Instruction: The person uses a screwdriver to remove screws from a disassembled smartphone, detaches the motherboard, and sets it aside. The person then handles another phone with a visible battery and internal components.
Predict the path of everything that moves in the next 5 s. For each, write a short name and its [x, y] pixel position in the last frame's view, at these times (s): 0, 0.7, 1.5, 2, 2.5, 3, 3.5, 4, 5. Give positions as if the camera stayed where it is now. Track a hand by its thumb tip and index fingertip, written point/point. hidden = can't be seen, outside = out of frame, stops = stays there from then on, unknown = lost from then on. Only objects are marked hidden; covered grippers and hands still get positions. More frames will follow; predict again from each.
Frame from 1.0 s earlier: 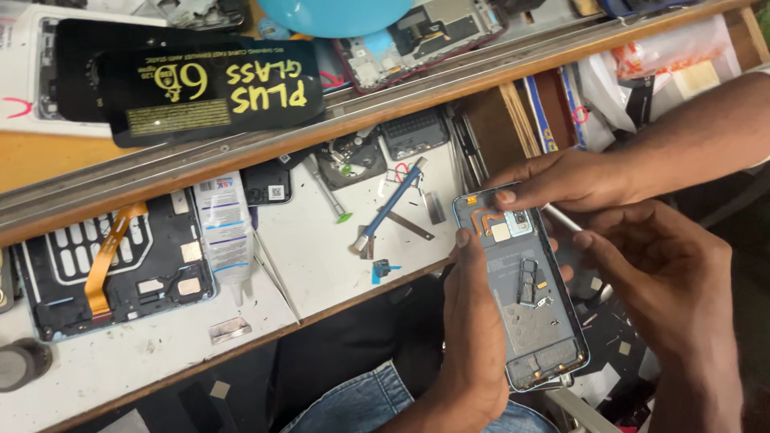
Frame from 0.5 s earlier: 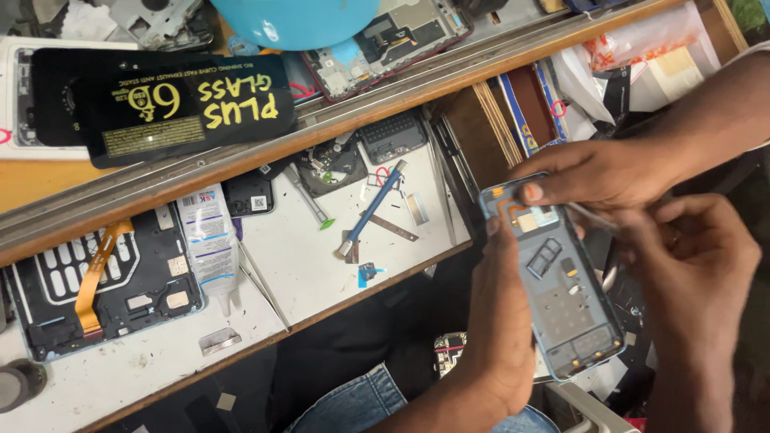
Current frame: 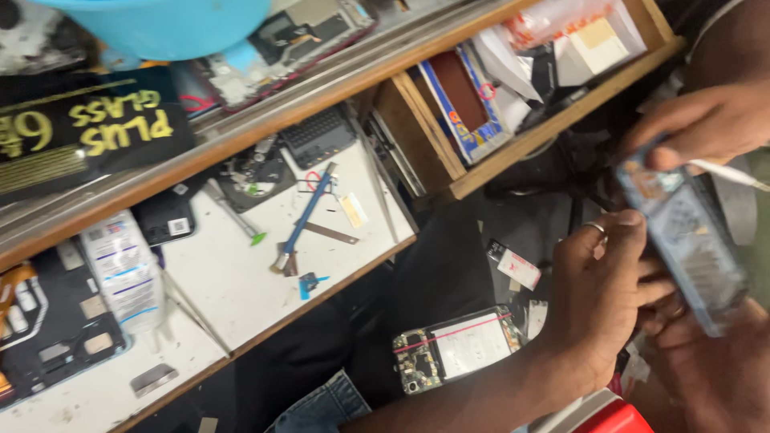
blue phone back cover: [682, 241] outside outside outside outside outside outside outside hidden
opened phone with white battery: [457, 349] [427, 364] [414, 354] [414, 354] [419, 351] [426, 344] [424, 347] [424, 350] [431, 369]
red rubber band: [451, 333] [429, 342] [406, 343] [406, 343] [411, 346] [422, 342] [419, 342] [418, 342] [431, 348]
left hand: [627, 215]/[647, 227] [343, 307]/[379, 307] [369, 279]/[399, 294] [355, 297]/[377, 312] [370, 286]/[391, 300] [383, 278]/[401, 291] [382, 280]/[400, 292] [370, 276]/[388, 293] [362, 320]/[399, 329]
right hand: [728, 299]/[684, 286] outside outside [662, 338]/[645, 336] [433, 315]/[445, 308] [442, 301]/[447, 306] [447, 300]/[450, 305] [450, 303]/[453, 308] [579, 253]/[547, 259]

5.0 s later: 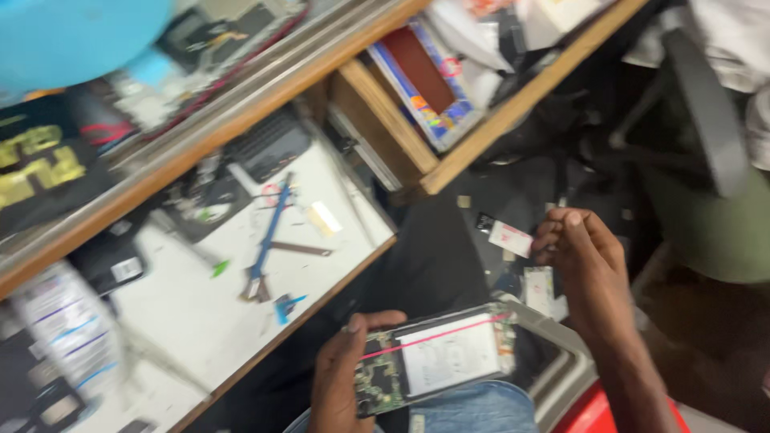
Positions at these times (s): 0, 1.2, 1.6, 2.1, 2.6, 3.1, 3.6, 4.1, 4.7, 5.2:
opened phone with white battery: [433, 357] [412, 334] [424, 343] [426, 382] [362, 349] [309, 336] [250, 376] [271, 376] [320, 362] [304, 370]
red rubber band: [431, 337] [416, 303] [441, 304] [469, 330] [465, 334] [462, 338] [464, 293] [416, 233] [352, 153] [334, 185]
left hand: [358, 318]/[397, 321] [352, 323]/[419, 284] [370, 331]/[396, 304] [348, 342]/[445, 315] [263, 337]/[379, 288] [179, 341]/[314, 255] [105, 375]/[259, 295] [165, 359]/[280, 297] [238, 322]/[338, 280] [209, 338]/[325, 294]
right hand: [568, 221]/[536, 230] [432, 296]/[431, 286] [459, 298]/[459, 309] [468, 278]/[472, 257] [469, 323]/[463, 307] [482, 312]/[467, 310] [478, 302]/[465, 288] [384, 217]/[372, 202] [377, 181]/[362, 170] [382, 218]/[382, 214]

